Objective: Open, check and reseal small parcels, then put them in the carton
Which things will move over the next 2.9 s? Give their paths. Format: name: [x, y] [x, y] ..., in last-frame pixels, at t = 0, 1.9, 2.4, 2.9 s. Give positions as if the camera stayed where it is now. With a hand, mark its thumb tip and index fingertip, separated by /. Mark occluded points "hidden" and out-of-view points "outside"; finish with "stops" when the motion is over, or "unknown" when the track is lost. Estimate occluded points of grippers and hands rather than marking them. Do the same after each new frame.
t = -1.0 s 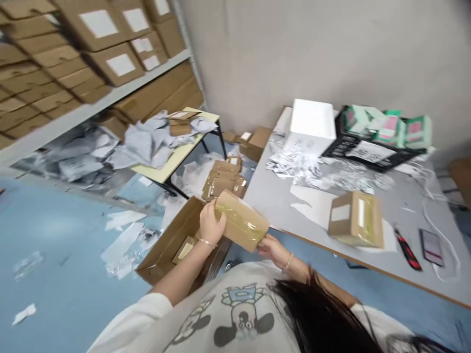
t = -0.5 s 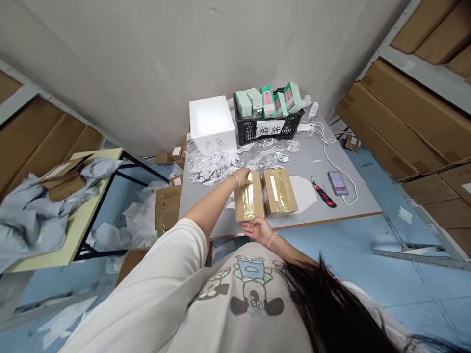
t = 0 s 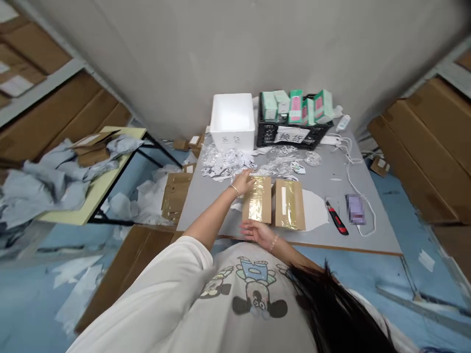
small brown parcel with yellow tape: [258, 200] hidden hidden [202, 225]
small taped brown parcel with white label: hidden [170, 282] [157, 274] [124, 256]
left hand: [254, 181]/[252, 170] [170, 286]/[169, 288] unknown

